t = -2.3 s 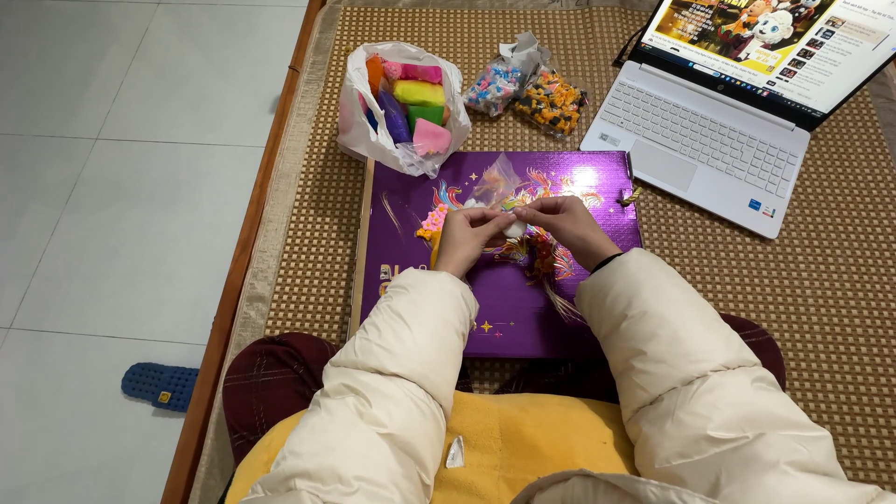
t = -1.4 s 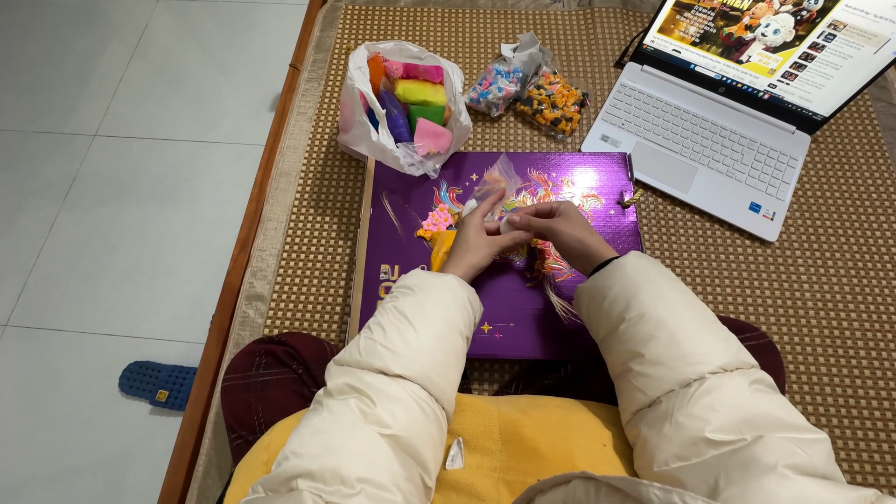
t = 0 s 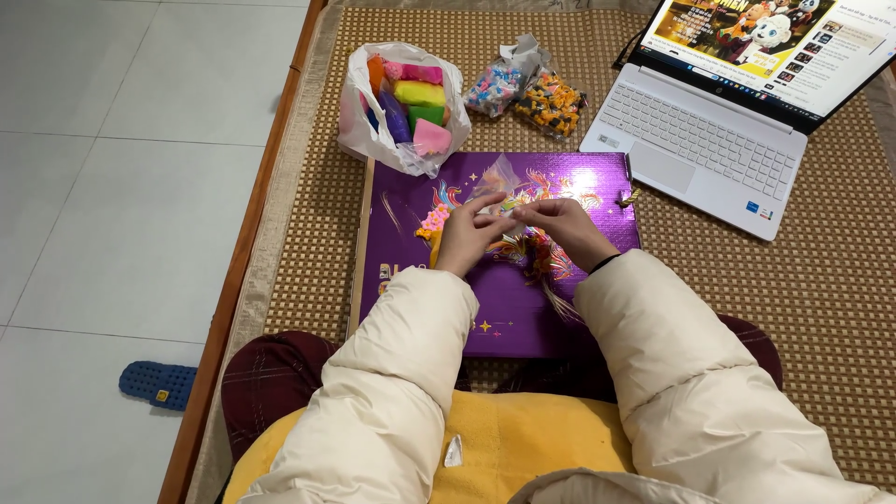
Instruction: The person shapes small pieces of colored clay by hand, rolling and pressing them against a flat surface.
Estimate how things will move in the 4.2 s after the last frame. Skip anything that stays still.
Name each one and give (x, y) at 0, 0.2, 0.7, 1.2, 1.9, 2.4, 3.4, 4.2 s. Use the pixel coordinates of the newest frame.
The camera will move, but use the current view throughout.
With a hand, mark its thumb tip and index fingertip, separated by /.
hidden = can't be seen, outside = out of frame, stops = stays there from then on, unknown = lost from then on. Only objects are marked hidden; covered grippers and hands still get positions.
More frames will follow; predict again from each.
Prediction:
left hand: (516, 224)/(505, 196) (504, 210)/(496, 197) (506, 207)/(498, 206) (507, 208)/(498, 209) (506, 208)/(501, 204) (515, 214)/(508, 208) (516, 226)/(503, 200) (520, 227)/(503, 197)
right hand: (513, 210)/(511, 217) (513, 214)/(514, 215) (509, 221)/(509, 215) (511, 221)/(513, 215) (502, 229)/(503, 220) (500, 234)/(502, 227) (508, 206)/(508, 209) (516, 190)/(506, 212)

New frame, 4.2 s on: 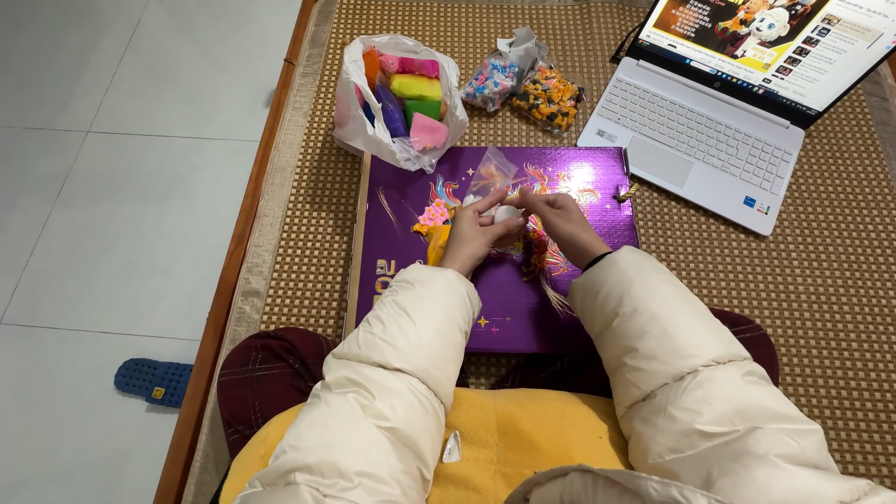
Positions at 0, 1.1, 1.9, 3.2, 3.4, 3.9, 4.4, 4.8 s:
white clay disc: (507, 216) (505, 214) (516, 224) hidden hidden (518, 234) stops
yellow clay block in clear wrapper: (438, 242) (438, 242) (438, 242) (450, 186) (453, 190) (457, 189) stops
left hand: (520, 223)/(502, 193) (518, 225)/(500, 196) (515, 237)/(485, 192) (446, 177)/(417, 163) (446, 177)/(429, 163) (459, 181)/(432, 167) (454, 179)/(436, 170) (461, 179)/(442, 173)
right hand: (515, 186)/(506, 208) (516, 205)/(516, 205) (510, 214)/(510, 206) (475, 220)/(488, 202) (487, 205)/(483, 198) (496, 201)/(498, 189) (505, 200)/(494, 189) (494, 200)/(495, 184)

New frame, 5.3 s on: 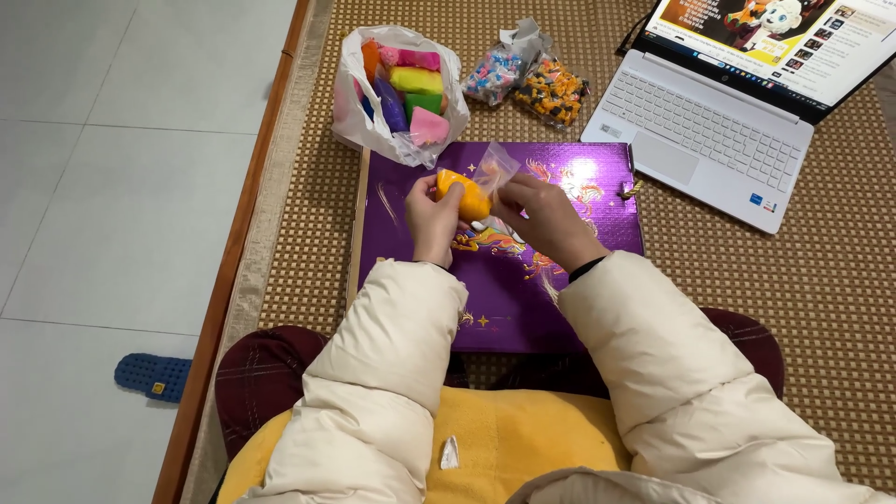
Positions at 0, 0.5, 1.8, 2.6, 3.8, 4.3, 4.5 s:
yellow clay block in clear wrapper: (465, 195) (463, 192) (364, 254) (383, 256) stops
small yellow clay piece: hidden (495, 201) hidden (481, 213) (456, 248) (465, 215) (463, 223)
left hand: (459, 188)/(445, 180) (454, 185)/(443, 177) (418, 208)/(402, 203) (440, 162)/(490, 150) (456, 187)/(453, 175) (459, 224)/(459, 214) (468, 232)/(464, 211)
right hand: (496, 205)/(501, 206) (503, 205)/(501, 199) (511, 204)/(497, 201) (483, 221)/(462, 170) (468, 266)/(462, 251) (471, 230)/(471, 209) (471, 233)/(468, 220)

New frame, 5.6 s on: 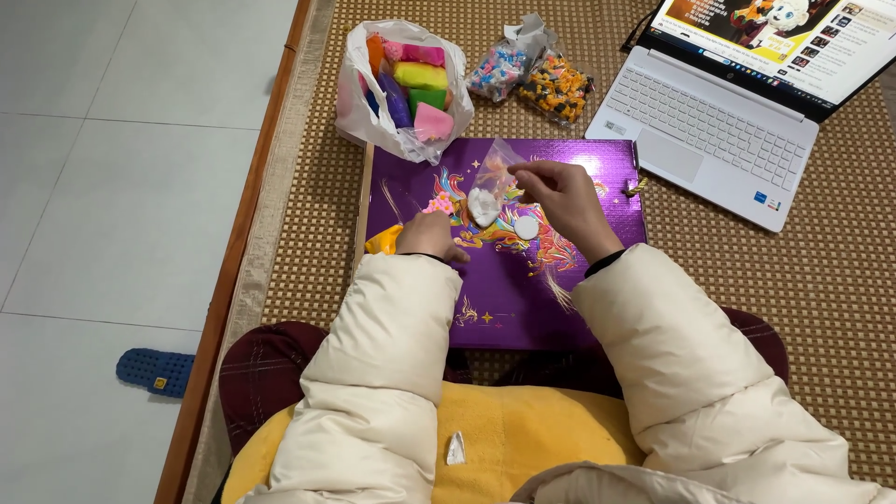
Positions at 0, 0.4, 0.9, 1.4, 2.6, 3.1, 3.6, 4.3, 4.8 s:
small yellow clay piece: hidden hidden hidden hidden (516, 217) hidden hidden (484, 207) (489, 204)
left hand: (463, 260)/(445, 237) (482, 191)/(480, 194) (448, 149)/(485, 135) (469, 162)/(519, 137) (489, 157)/(539, 142) (448, 156)/(514, 131) (449, 209)/(472, 131) (432, 156)/(497, 119) (428, 159)/(492, 116)
right hand: (517, 177)/(513, 171) (511, 177)/(522, 181) (476, 203)/(476, 200) (455, 245)/(453, 160) (574, 149)/(538, 76) (493, 188)/(506, 117) (449, 228)/(449, 145) (497, 218)/(487, 208) (504, 205)/(471, 203)

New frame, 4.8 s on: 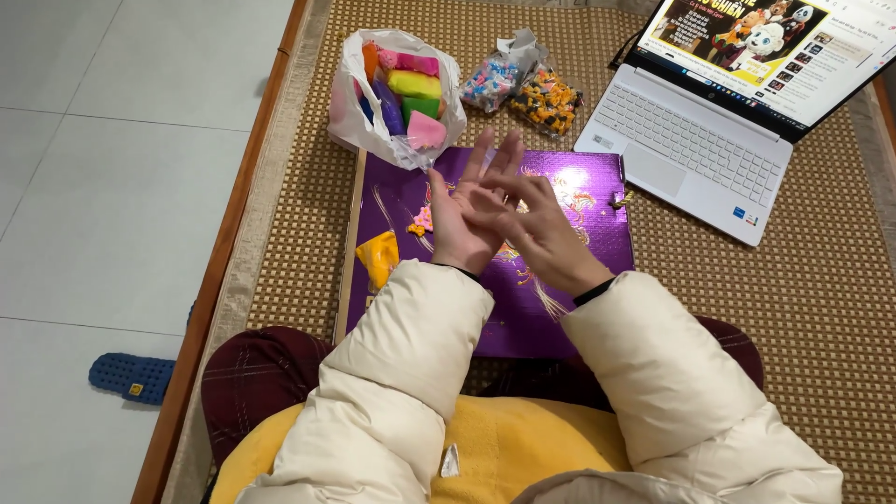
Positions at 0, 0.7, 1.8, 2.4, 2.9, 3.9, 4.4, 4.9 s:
small yellow clay piece: (482, 216) (489, 213) (507, 219) hidden hidden hidden (587, 209) (524, 191)
left hand: (423, 170)/(487, 131) (444, 158)/(510, 133) (483, 165)/(530, 151) (482, 164)/(567, 165) (486, 152)/(559, 165) (481, 163)/(546, 180) (591, 224)/(588, 201) (519, 183)/(520, 181)
right hand: (498, 218)/(466, 215) (488, 218)/(491, 207) (534, 188)/(527, 103) (510, 183)/(504, 125) (508, 184)/(486, 164) (561, 154)/(505, 180) (634, 146)/(566, 140) (529, 179)/(519, 167)

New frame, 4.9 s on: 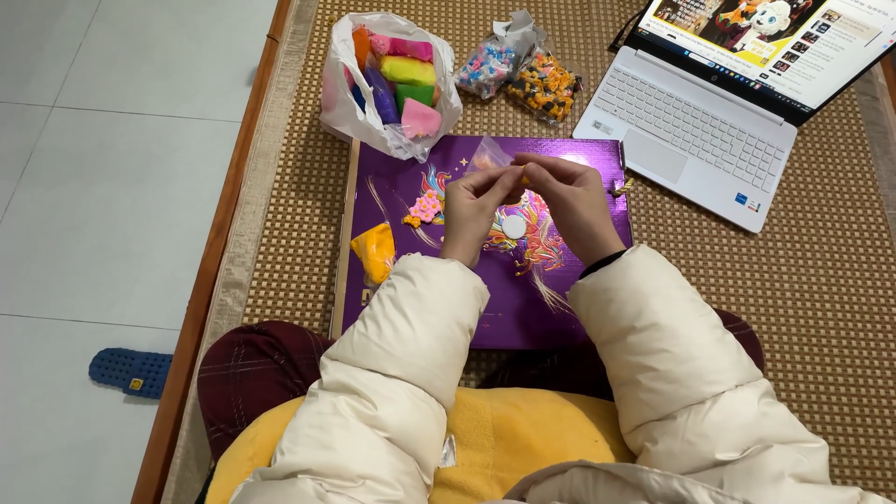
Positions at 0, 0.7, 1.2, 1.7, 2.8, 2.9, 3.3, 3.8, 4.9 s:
small yellow clay piece: (525, 179) (514, 181) (513, 183) (506, 187) (495, 184) (502, 188) (512, 195) stops
left hand: (519, 171)/(520, 169) (509, 179)/(504, 175) (510, 185)/(503, 175) (504, 181)/(499, 181) (508, 190)/(503, 187) (514, 195)/(508, 190) (522, 212)/(509, 181) (527, 222)/(512, 165) (520, 211)/(520, 184)
right hand: (529, 167)/(520, 155) (515, 187)/(511, 182) (512, 193)/(514, 176) (504, 200)/(519, 172) (513, 196)/(525, 178) (519, 184)/(523, 174) (516, 183)/(515, 179) (520, 188)/(518, 193) (515, 200)/(514, 191)

